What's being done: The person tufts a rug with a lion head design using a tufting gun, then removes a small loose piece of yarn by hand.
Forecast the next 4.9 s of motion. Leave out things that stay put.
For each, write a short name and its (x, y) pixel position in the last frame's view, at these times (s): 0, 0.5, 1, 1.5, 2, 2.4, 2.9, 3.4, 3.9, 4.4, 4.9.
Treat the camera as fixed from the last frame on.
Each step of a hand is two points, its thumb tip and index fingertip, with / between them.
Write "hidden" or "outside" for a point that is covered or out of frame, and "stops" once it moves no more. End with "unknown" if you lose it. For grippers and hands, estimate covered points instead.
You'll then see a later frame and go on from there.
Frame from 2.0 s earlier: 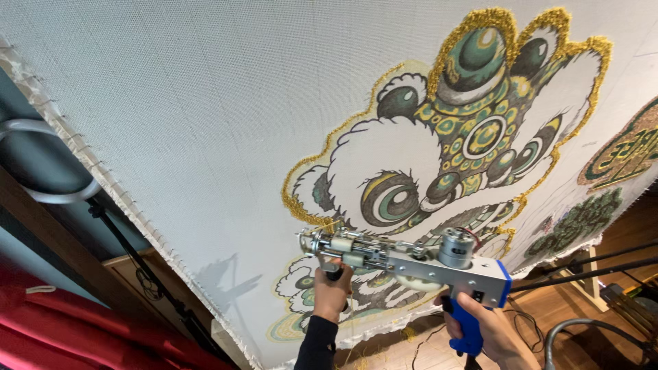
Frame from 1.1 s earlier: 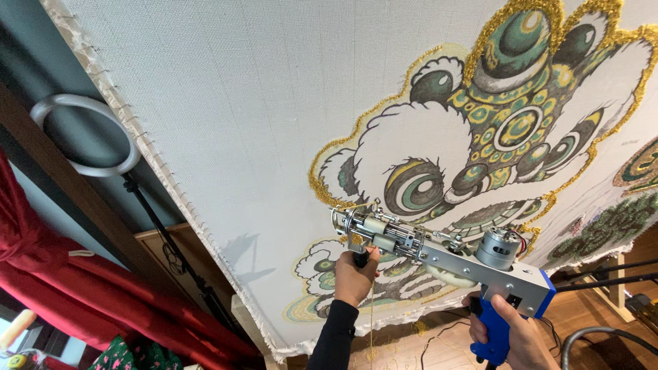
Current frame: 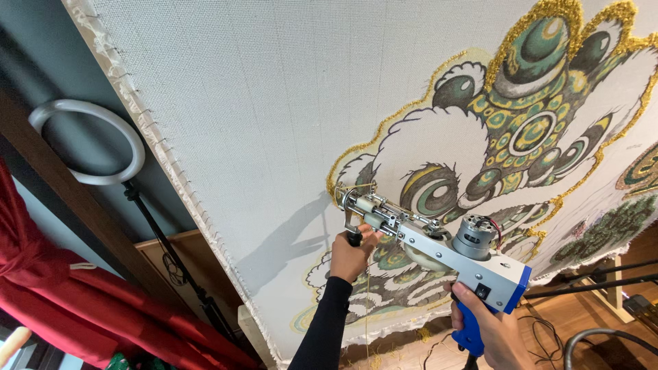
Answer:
tufting gun with blue handle: (444, 253) (428, 244) (396, 237) (394, 228) (396, 227) (402, 229) (406, 225) (408, 221) (414, 214) (420, 210) (427, 208)
left hand: (379, 235)/(367, 228) (373, 228)/(361, 222) (349, 211)/(345, 226) (347, 203)/(344, 208) (346, 200)/(337, 206) (345, 199)/(339, 210) (345, 196)/(336, 208) (348, 192)/(333, 203) (353, 184)/(339, 197) (354, 180)/(342, 189) (357, 179)/(337, 195)
right hand: (457, 287)/(449, 290) (440, 277)/(438, 280) (397, 271)/(404, 249) (395, 262)/(400, 248) (394, 262)/(402, 264) (394, 263)/(396, 265) (397, 256)/(392, 268) (401, 252)/(395, 266) (408, 246)/(400, 261) (416, 243)/(400, 255) (426, 238)/(407, 253)

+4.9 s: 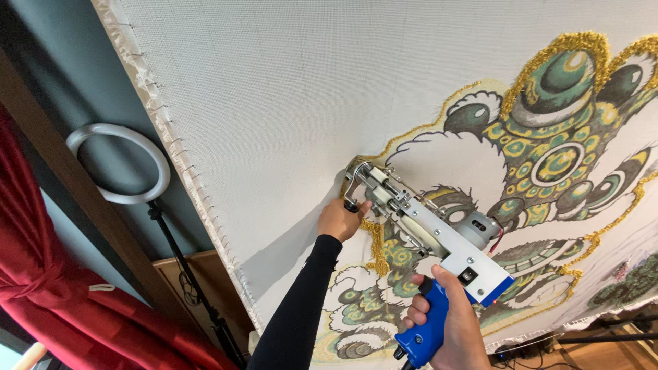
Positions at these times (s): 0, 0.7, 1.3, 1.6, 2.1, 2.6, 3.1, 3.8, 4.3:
tufting gun with blue handle: (440, 236) (443, 236) (448, 237) (454, 240) (462, 242) (499, 258) (518, 273) (466, 285) (454, 276)
left hand: (371, 204)/(351, 219) (375, 201)/(361, 211) (379, 201)/(361, 212) (385, 203)/(362, 215) (390, 204)/(366, 212) (420, 234)/(411, 223) (432, 241)/(428, 242) (399, 265)/(387, 267) (393, 262)/(389, 265)
right hand: (438, 268)/(419, 282) (445, 267)/(421, 280) (458, 269)/(432, 285) (465, 273)/(438, 288) (475, 272)/(444, 283) (520, 334)/(481, 311) (542, 358)/(500, 328) (488, 353)/(462, 326) (471, 336)/(450, 318)

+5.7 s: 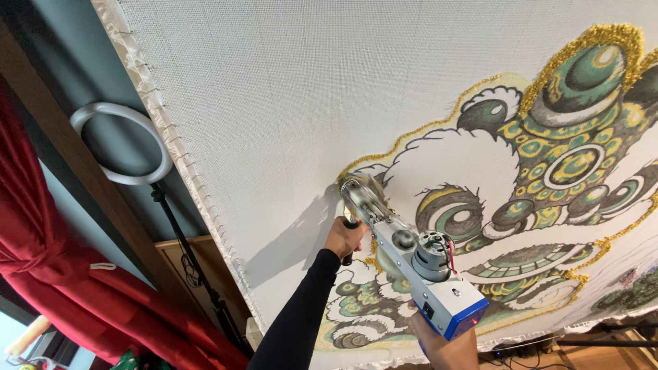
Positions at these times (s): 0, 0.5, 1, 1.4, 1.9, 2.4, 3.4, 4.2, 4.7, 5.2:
tufting gun with blue handle: (416, 263) (429, 271) (487, 298) (470, 296) (458, 291) (452, 284) (420, 269) (428, 258) (445, 264) (521, 299)
left hand: (367, 223)/(358, 225) (374, 224)/(364, 227) (405, 253)/(402, 253) (397, 260)/(395, 264) (392, 258)/(391, 260) (389, 253)/(388, 254) (371, 229)/(358, 230) (373, 219)/(360, 222) (387, 232)/(377, 228) (418, 270)/(414, 267)
right hand: (418, 317)/(417, 303) (429, 324)/(428, 301) (502, 368)/(477, 324) (490, 364)/(469, 332) (474, 358)/(455, 326) (460, 345)/(449, 320) (418, 314)/(421, 297) (424, 313)/(421, 296) (452, 328)/(448, 301) outside/(528, 338)

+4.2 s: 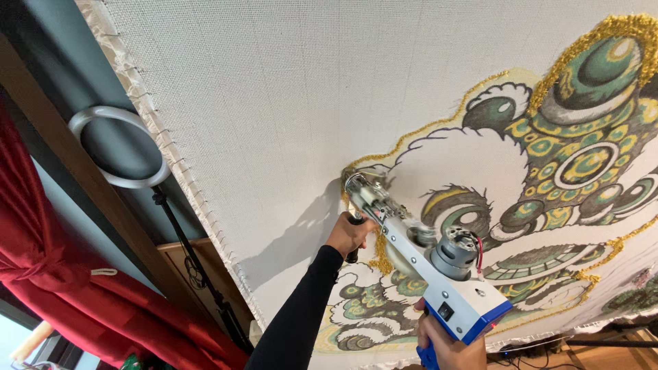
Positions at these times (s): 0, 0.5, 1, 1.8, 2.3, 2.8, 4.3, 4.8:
tufting gun with blue handle: (432, 263) (449, 270) (530, 309) (326, 281) (334, 302) (309, 349) (487, 334) (497, 326)
yellow yarn strand: hidden hidden hidden outside (657, 252) (555, 196) hidden hidden
left hand: (375, 222)/(362, 225) (389, 236)/(379, 232) (421, 277)/(417, 273) (276, 300)/(274, 303) (289, 308)/(288, 316) (266, 339)/(270, 334) (395, 314)/(394, 308) (411, 285)/(410, 283)
right hand: (428, 322)/(425, 304) (458, 338)/(453, 309) outside/(537, 349) outside outside (548, 115)/(512, 138) outside outside

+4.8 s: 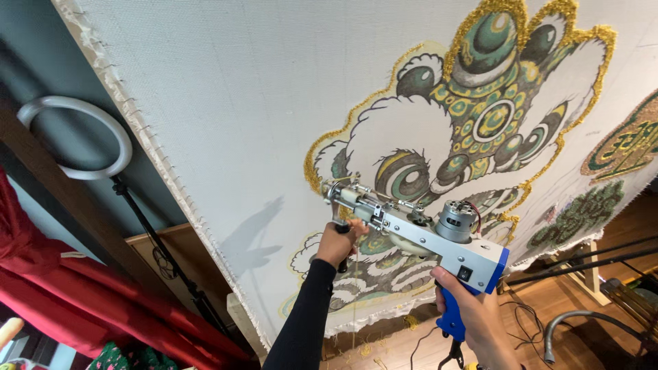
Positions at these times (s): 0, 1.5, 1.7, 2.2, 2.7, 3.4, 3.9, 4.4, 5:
tufting gun with blue handle: (427, 241) (394, 223) (379, 220) (369, 220) (368, 209) (403, 213) (422, 227) (407, 224) (378, 219)
left hand: (363, 226)/(363, 227) (341, 205)/(342, 211) (333, 196)/(329, 208) (323, 190)/(314, 201) (320, 181)/(311, 194) (349, 199)/(346, 203) (356, 208)/(357, 207) (351, 210)/(352, 215) (336, 197)/(331, 200)
right hand: (437, 272)/(439, 278) (396, 248)/(401, 252) (373, 249)/(380, 249) (358, 250)/(364, 254) (354, 238)/(359, 241) (407, 251)/(396, 249) (426, 266)/(414, 262) (412, 259)/(401, 259) (366, 247)/(368, 244)

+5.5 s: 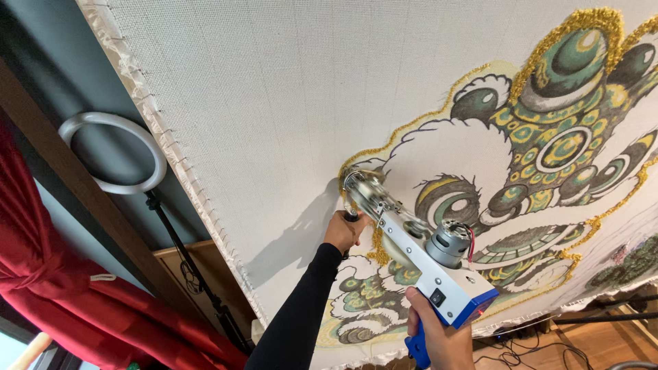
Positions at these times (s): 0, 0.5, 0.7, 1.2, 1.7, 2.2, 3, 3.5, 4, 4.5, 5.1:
tufting gun with blue handle: (422, 255) (432, 246) (435, 244) (437, 240) (462, 246) (502, 267) (490, 283) (472, 275) (459, 265) (414, 260) (419, 250)
left hand: (366, 216)/(352, 220) (369, 207)/(357, 215) (369, 204)/(356, 218) (373, 201)/(360, 216) (391, 213)/(388, 216) (418, 233)/(414, 221) (410, 251)/(408, 248) (400, 254)/(394, 259) (397, 243)/(390, 246) (366, 221)/(363, 229) (365, 209)/(360, 216)
right hand: (409, 291)/(414, 294) (420, 283)/(416, 290) (425, 283)/(416, 289) (430, 281)/(423, 289) (458, 295)/(443, 292) (517, 326)/(485, 319) (504, 334)/(478, 324) (480, 321)/(463, 319) (467, 311)/(452, 308) (403, 297)/(408, 298) (407, 288)/(411, 290)

